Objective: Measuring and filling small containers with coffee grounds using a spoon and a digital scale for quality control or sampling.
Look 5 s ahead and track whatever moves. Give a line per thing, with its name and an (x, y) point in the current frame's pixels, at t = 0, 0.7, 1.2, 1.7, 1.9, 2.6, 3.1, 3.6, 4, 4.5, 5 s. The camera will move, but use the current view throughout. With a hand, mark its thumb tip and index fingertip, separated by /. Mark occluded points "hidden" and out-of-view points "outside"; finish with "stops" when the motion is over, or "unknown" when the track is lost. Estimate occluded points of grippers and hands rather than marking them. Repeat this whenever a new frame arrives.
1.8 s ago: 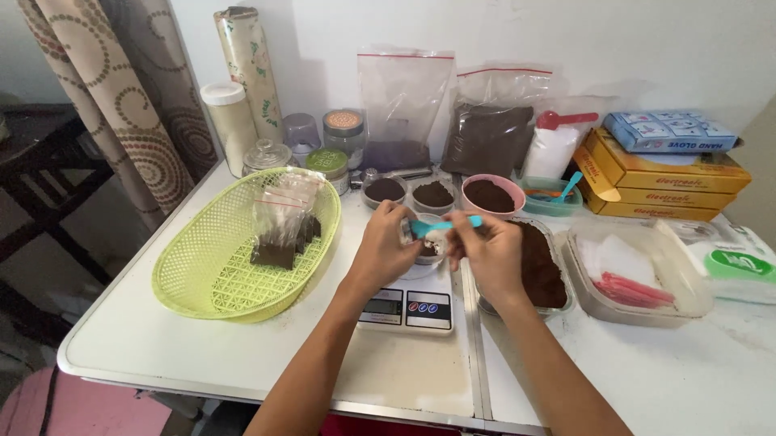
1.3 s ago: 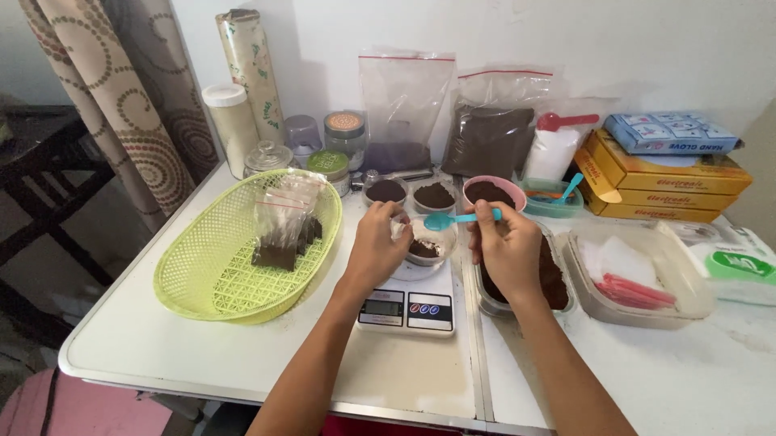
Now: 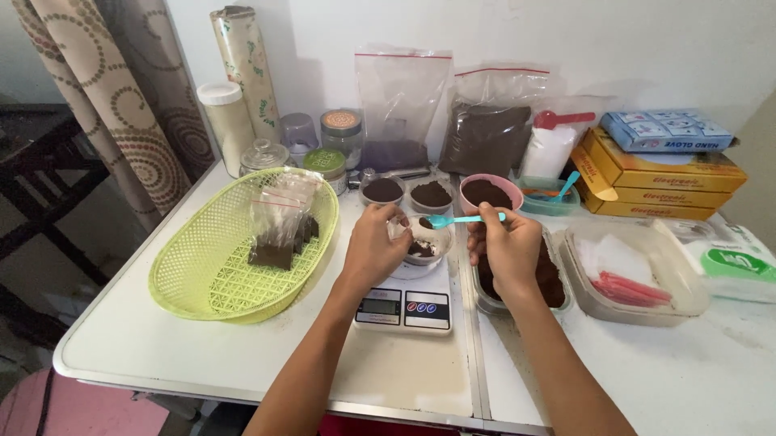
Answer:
teal plastic spoon: (461, 219) (446, 210) (435, 248) (436, 242) (447, 227) (441, 229) (440, 236) stops
clear plastic cup: (423, 240) (423, 240) (420, 235) (424, 228) (424, 227) (421, 225) (417, 211) (416, 212) (412, 223) (412, 236) (417, 238)
small clear zip bag: (395, 229) (396, 227) (384, 225) (387, 220) (384, 221) (381, 218) (375, 214) stops
left hand: (408, 232)/(405, 224) (406, 231)/(402, 220) (400, 227)/(404, 220) (406, 224)/(410, 201) (407, 222)/(402, 214) (404, 219)/(397, 214) (399, 208)/(390, 206) (394, 209)/(385, 209) (392, 213)/(388, 214) (389, 226)/(385, 227) (388, 224)/(382, 215)
right hand: (482, 206)/(468, 217) (459, 199)/(453, 206) (440, 245)/(431, 239) (443, 248)/(436, 245) (448, 238)/(442, 234) (440, 236)/(436, 232) (438, 239)/(434, 236) (442, 240)/(437, 234) (449, 237)/(444, 230) stops

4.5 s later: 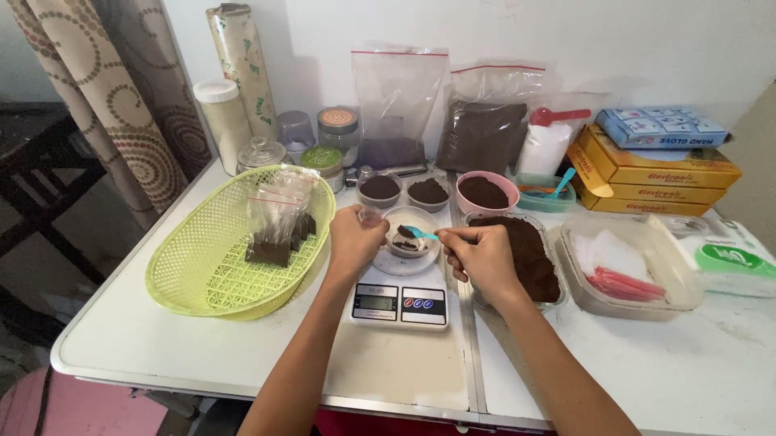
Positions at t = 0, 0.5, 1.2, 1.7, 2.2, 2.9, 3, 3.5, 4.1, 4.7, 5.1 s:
teal plastic spoon: (435, 237) (438, 236) (448, 221) (430, 232) (412, 218) (426, 237) (422, 243) (424, 241) (436, 220) (423, 231) (427, 229)
clear plastic cup: (409, 233) (413, 234) (413, 234) (413, 234) (413, 234) (413, 234) (410, 227) (416, 226) (420, 224) (417, 204) (413, 203)
small clear zip bag: (370, 219) (372, 215) (388, 222) (405, 231) (393, 219) (381, 219) (378, 218) (380, 216) (385, 215) (376, 208) (373, 209)
left hand: (385, 223)/(382, 223) (385, 221)/(379, 212) (399, 228)/(392, 210) (418, 239)/(413, 224) (412, 227)/(405, 214) (387, 222)/(387, 214) (386, 223)/(388, 212) (402, 218)/(396, 206) (408, 217)/(401, 205) (395, 202)/(387, 193) (394, 200)/(384, 193)
right hand: (443, 237)/(438, 232) (445, 237)/(440, 231) (459, 221)/(456, 214) (435, 225)/(430, 224) (418, 216)/(413, 213) (429, 238)/(425, 235) (426, 248)/(422, 242) (428, 251)/(425, 244) (445, 232)/(441, 227) (423, 236)/(421, 230) (432, 233)/(430, 227)

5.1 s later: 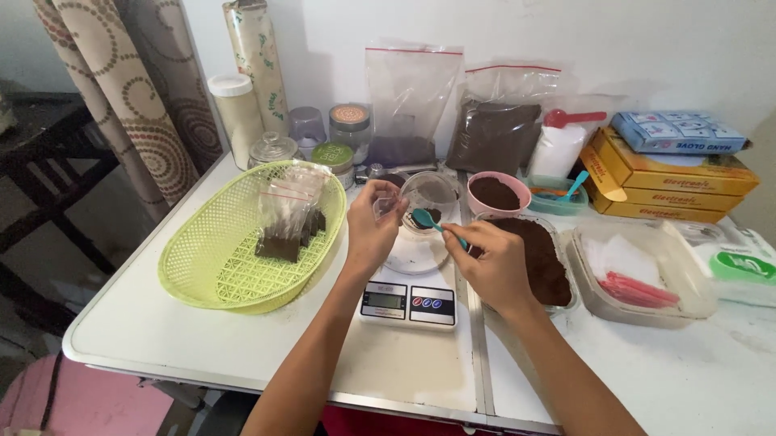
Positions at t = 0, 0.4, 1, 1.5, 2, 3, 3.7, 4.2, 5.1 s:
teal plastic spoon: (440, 229) (451, 224) (443, 237) (444, 235) (457, 221) (424, 214) (437, 174) (463, 227) (451, 245)
clear plastic cup: (427, 202) (427, 206) (419, 213) (419, 230) (425, 239) stops
small clear zip bag: (386, 207) (388, 208) (382, 210) (384, 214) (389, 216) (403, 213) (386, 209) (387, 213) (395, 216)
left hand: (407, 199)/(396, 192) (409, 202)/(400, 194) (399, 204)/(393, 200) (402, 216)/(398, 209) (407, 217)/(400, 210) (426, 227)/(418, 198) (409, 210)/(400, 204) (398, 216)/(392, 207) (415, 223)/(411, 213)
right hand: (446, 234)/(443, 227) (453, 230)/(452, 227) (453, 238)/(447, 238) (459, 237)/(453, 232) (478, 221)/(469, 225) (429, 208)/(425, 213) (451, 154)/(438, 168) (479, 219)/(472, 218) (464, 241)/(455, 239)

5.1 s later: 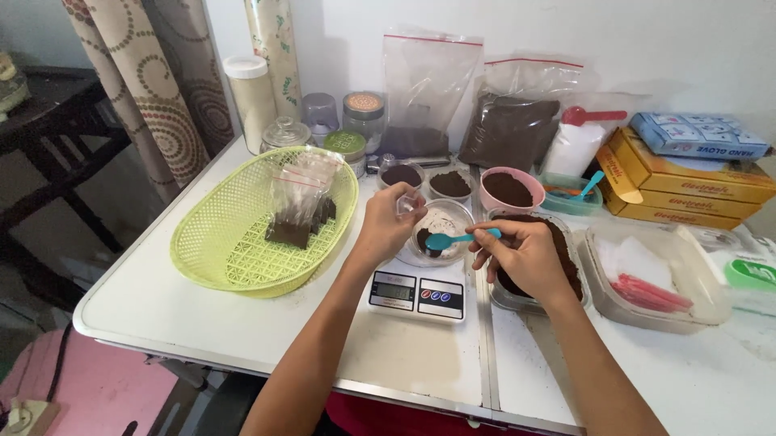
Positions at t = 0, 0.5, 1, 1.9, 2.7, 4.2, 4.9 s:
teal plastic spoon: (464, 237) (458, 236) (452, 226) (460, 230) (455, 250) (461, 235) (467, 224)
clear plastic cup: (443, 230) (444, 227) (439, 222) (432, 215) (434, 226) stops
left hand: (428, 213)/(424, 204) (432, 209)/(428, 200) (431, 205)/(426, 197) (421, 198)/(415, 192) (425, 202)/(423, 196) (415, 203)/(415, 197) (418, 214)/(412, 208)
right hand: (477, 234)/(469, 232) (463, 240)/(457, 236) (462, 241)/(453, 238) (464, 238)/(460, 233) (471, 257)/(463, 253) (475, 238)/(470, 233) (485, 229)/(477, 222)

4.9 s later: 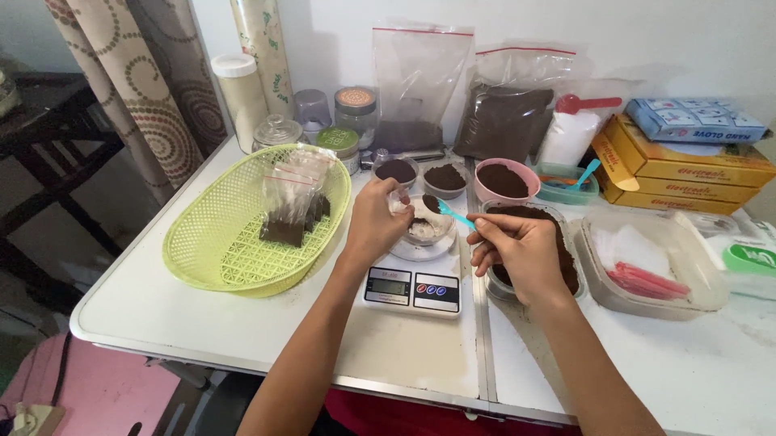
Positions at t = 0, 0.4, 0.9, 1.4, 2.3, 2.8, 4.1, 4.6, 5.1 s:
teal plastic spoon: (460, 218) (454, 221) (450, 223) (426, 195) (469, 192) (433, 225) (452, 218) (447, 221) (444, 230)
clear plastic cup: (427, 223) (427, 223) (427, 223) (427, 223) (427, 223) (423, 217) (427, 206) stops
small clear zip bag: (398, 201) (405, 207) (414, 211) (408, 202) (390, 193) (387, 196) (397, 194) (405, 197) (404, 197)
left hand: (411, 210)/(405, 203) (427, 216)/(413, 201) (429, 227)/(423, 206) (425, 209)/(415, 198) (398, 198)/(394, 191) (403, 203)/(399, 195) (415, 193)/(410, 187) stops
right hand: (477, 222)/(470, 216) (473, 225)/(466, 218) (469, 224)/(460, 219) (423, 192)/(420, 189) (483, 181)/(475, 183) (443, 234)/(436, 228) (453, 224)/(449, 219) (447, 228)/(445, 223) (445, 234)/(443, 231)

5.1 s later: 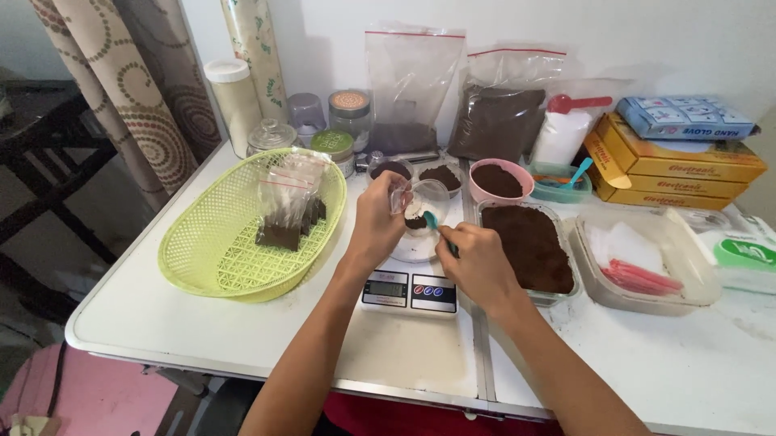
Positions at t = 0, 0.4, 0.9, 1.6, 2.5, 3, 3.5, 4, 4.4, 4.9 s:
teal plastic spoon: (439, 231) (437, 234) (429, 231) (433, 227) (447, 211) (436, 220) (431, 220) (533, 206) (570, 265) (568, 273)
clear plastic cup: (424, 207) (426, 204) (421, 203) (420, 227) (420, 227) (420, 227) (420, 227) (420, 227) (421, 224) (499, 196)
small clear zip bag: (399, 200) (400, 200) (383, 206) (381, 212) (391, 199) (403, 210) (407, 213) (394, 205) (385, 205) (439, 216)
left hand: (410, 197)/(408, 189) (406, 197)/(408, 185) (406, 188)/(400, 181) (390, 198)/(392, 198) (398, 204)/(397, 195) (411, 216)/(410, 199) (417, 217)/(418, 205) (398, 210)/(395, 195) (389, 210)/(396, 200) (467, 199)/(458, 191)
right hand: (440, 236)/(438, 233) (441, 240)/(436, 234) (438, 240)/(432, 228) (443, 229)/(437, 224) (460, 214)/(453, 208) (450, 222)/(442, 215) (438, 224)/(437, 220) (549, 187)/(539, 200) (577, 258)/(591, 283) (588, 194)/(654, 195)

